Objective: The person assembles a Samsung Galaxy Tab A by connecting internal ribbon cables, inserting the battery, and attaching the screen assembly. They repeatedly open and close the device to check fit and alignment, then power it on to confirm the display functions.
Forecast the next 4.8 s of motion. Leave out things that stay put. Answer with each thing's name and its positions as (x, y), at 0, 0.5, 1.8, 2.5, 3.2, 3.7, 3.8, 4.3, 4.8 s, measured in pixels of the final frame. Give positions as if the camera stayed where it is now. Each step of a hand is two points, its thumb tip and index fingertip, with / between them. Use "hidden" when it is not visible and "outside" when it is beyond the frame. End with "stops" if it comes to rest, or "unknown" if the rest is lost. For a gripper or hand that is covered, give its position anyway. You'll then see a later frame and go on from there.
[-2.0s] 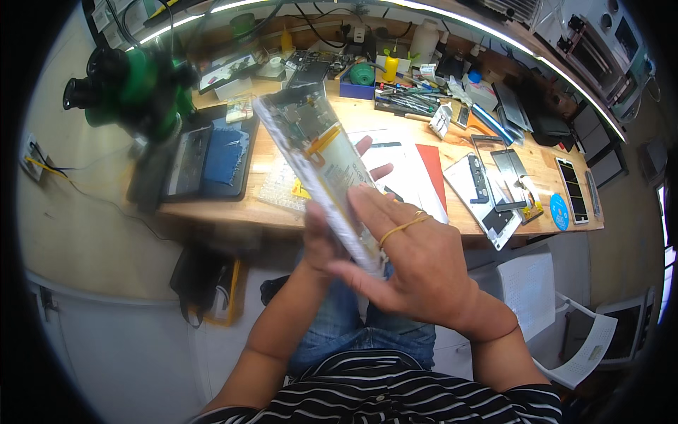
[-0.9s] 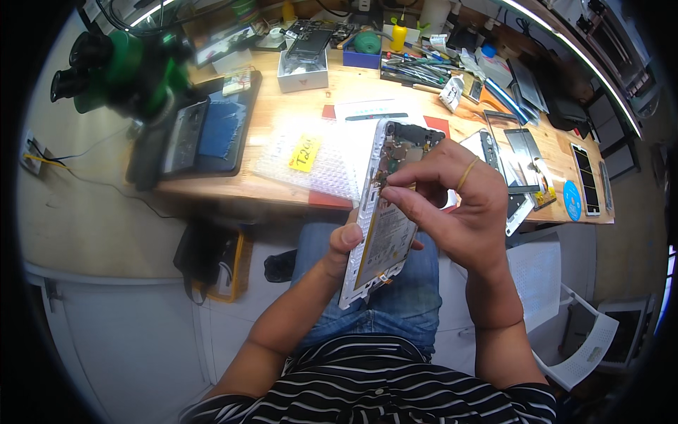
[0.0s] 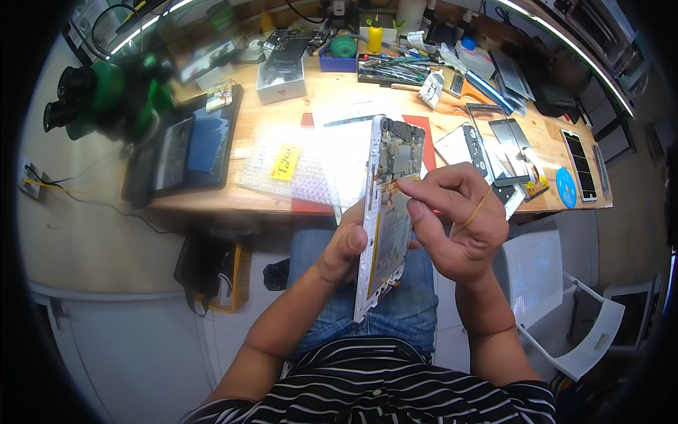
white tablet chassis with battery: (388, 212) (387, 212) (402, 212) (405, 214) (401, 213) (399, 210) (392, 209) (391, 214) (392, 217)
left hand: (355, 235)/(405, 186) (362, 240)/(402, 179) (387, 245)/(395, 166) (395, 250)/(396, 164) (388, 253)/(405, 178) (400, 262)/(392, 168) (386, 257)/(390, 173) (379, 255)/(393, 184) (385, 255)/(397, 188)
right hand: (414, 205)/(407, 178) (403, 206)/(395, 175) (409, 206)/(412, 179) (409, 206)/(414, 183) (407, 214)/(409, 185) (407, 223)/(409, 190) stops

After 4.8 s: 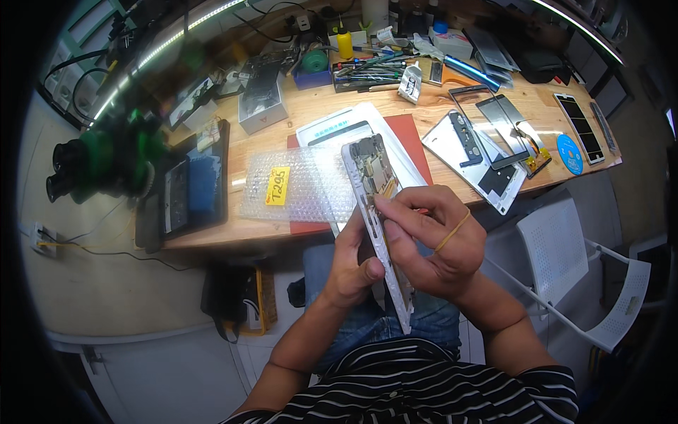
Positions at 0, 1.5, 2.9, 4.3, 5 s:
white tablet chassis with battery: (378, 228) (373, 203) (350, 282) (349, 280) (445, 174)
display panel with blue handwriting: hidden (364, 201) (343, 282) (345, 280) (445, 174)
left hand: (373, 268)/(386, 194) (411, 242)/(332, 153) (308, 274)/(311, 245) (324, 270)/(326, 246) (222, 422)/(186, 386)
right hand: (390, 230)/(380, 200) (402, 224)/(399, 190) (368, 268)/(359, 264) (379, 259)/(372, 257) (474, 179)/(469, 161)

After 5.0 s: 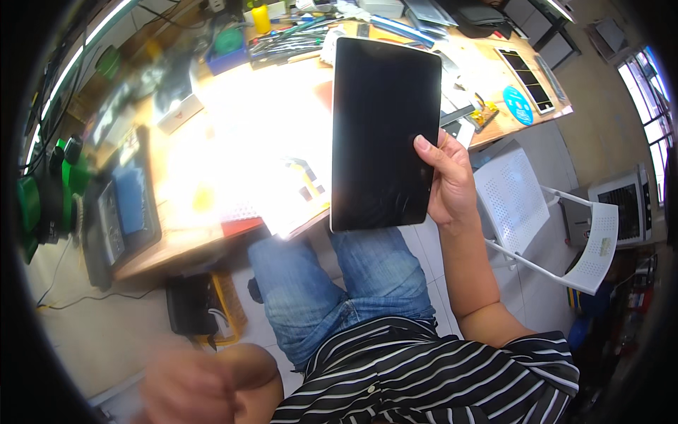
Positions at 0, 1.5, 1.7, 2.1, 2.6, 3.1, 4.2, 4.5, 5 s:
white tablet chassis with battery: (383, 138) (394, 126) (398, 125) (399, 120) (396, 122) (395, 130) (331, 179) (339, 185) (345, 196)
display panel with blue handwriting: (383, 138) (394, 126) (398, 125) (399, 120) (396, 122) (395, 130) hidden hidden hidden
left hand: outside (309, 218)/(293, 181) (314, 206)/(301, 167) (335, 187)/(313, 146) (333, 171)/(322, 129) (342, 165)/(324, 123) (239, 192)/(350, 148) (252, 201)/(345, 155) (293, 220)/(367, 168)
right hand: (418, 140)/(409, 121) (428, 140)/(418, 120) (432, 141)/(424, 120) (434, 137)/(425, 118) (436, 135)/(425, 117) (452, 122)/(436, 118) (386, 174)/(382, 151) (352, 168)/(349, 145) (343, 169)/(343, 147)

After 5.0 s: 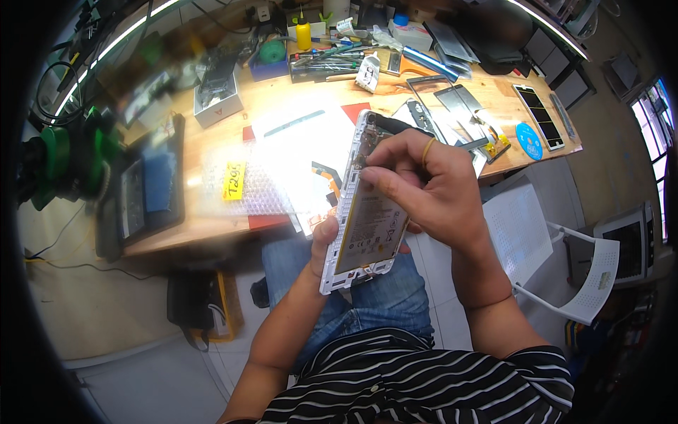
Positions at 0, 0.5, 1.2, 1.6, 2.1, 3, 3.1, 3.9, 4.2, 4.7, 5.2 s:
white tablet chassis with battery: (371, 204) (369, 209) (371, 199) (379, 204) (367, 186) (381, 175) (413, 175) (445, 163) (437, 146) (428, 161) (433, 154)
display panel with blue handwriting: hidden hidden hidden hidden hidden hidden (408, 177) (445, 161) (428, 141) (411, 154) (404, 147)
left hand: (324, 218)/(390, 184) (336, 223)/(393, 192) (314, 205)/(391, 181) (336, 224)/(400, 192) (297, 180)/(381, 158) (400, 199)/(371, 141) (431, 191)/(388, 134) (464, 161)/(408, 128) (466, 145)/(391, 100) (450, 176)/(382, 112) (438, 184)/(358, 107)
right hand: (373, 179)/(375, 160) (374, 181)/(377, 168) (392, 180)/(387, 159) (395, 180)/(401, 172) (414, 193)/(419, 175) (400, 251)/(409, 167) (412, 250)/(423, 161) (434, 227)/(503, 163) (435, 209)/(492, 161) (419, 220)/(441, 136) (424, 191)/(415, 167)

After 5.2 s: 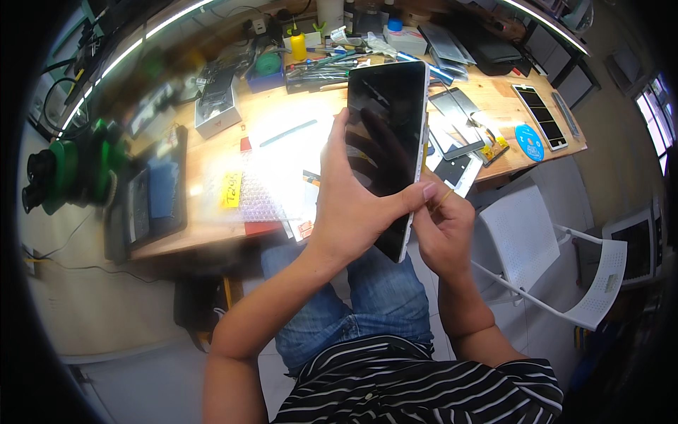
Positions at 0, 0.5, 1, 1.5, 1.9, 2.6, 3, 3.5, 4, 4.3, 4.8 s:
white tablet chassis with battery: (418, 159) (325, 179) (326, 175) (408, 146) (389, 192) (372, 221) (333, 251) (301, 250) (302, 260) (298, 262) (348, 273)
display panel with blue handwriting: (387, 154) (308, 200) (292, 184) (311, 201) (332, 201) (454, 135) (519, 112) (509, 111) stops
display panel marked OK: (468, 123) (468, 123) (468, 123) (468, 123) (468, 123) (468, 123) (468, 123) (468, 123) (471, 123) (490, 116) (513, 163)
left hand: (423, 190)/(344, 115) (346, 246)/(331, 146) (313, 236)/(321, 157) (278, 215)/(305, 182) (287, 227)/(316, 205) (283, 241)/(330, 193) (295, 267)/(283, 205) (278, 260)/(269, 226) (276, 267)/(271, 234) (270, 268)/(274, 240) (335, 283)/(343, 260)
right hand: (410, 197)/(401, 173) (345, 284)/(346, 196) (356, 234)/(347, 179) (455, 162)/(436, 135) (401, 198)/(390, 172) (501, 182)/(490, 165) (538, 122)/(536, 124) (489, 145)/(510, 132) (486, 149)/(501, 144) (506, 124)/(509, 130) (537, 206)/(521, 182)

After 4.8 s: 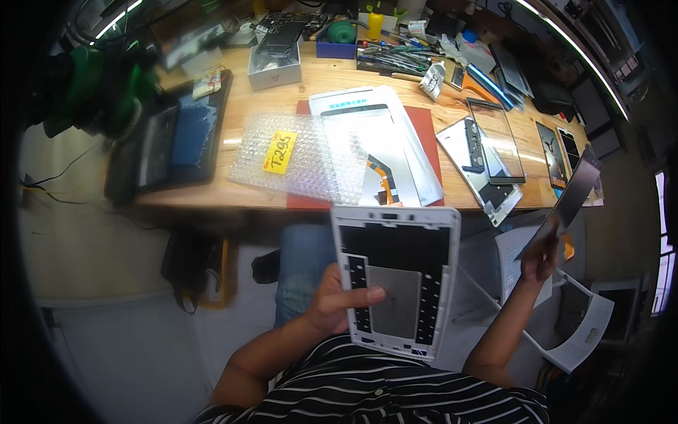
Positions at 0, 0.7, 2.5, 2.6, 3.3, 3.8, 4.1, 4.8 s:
white tablet chassis with battery: (392, 281) (349, 312) (298, 231) (296, 231) (291, 239) (297, 250) (299, 252) (311, 254)
display panel marked OK: (561, 207) (415, 300) (574, 172) (574, 172) (588, 177) (584, 176) (591, 178) (583, 184)
left hand: (377, 290)/(387, 265) (333, 319)/(354, 276) (236, 225)/(281, 201) (229, 222)/(275, 197) (226, 219)/(310, 189) (220, 230)/(292, 183) (219, 238)/(289, 179) (222, 247)/(303, 183)
right hand: (559, 248)/(552, 222) (445, 339)/(370, 306) (586, 192)/(527, 146) (585, 192)/(527, 145) (589, 200)/(539, 143) (589, 201)/(537, 141) (592, 201)/(542, 140) (587, 198)/(551, 143)

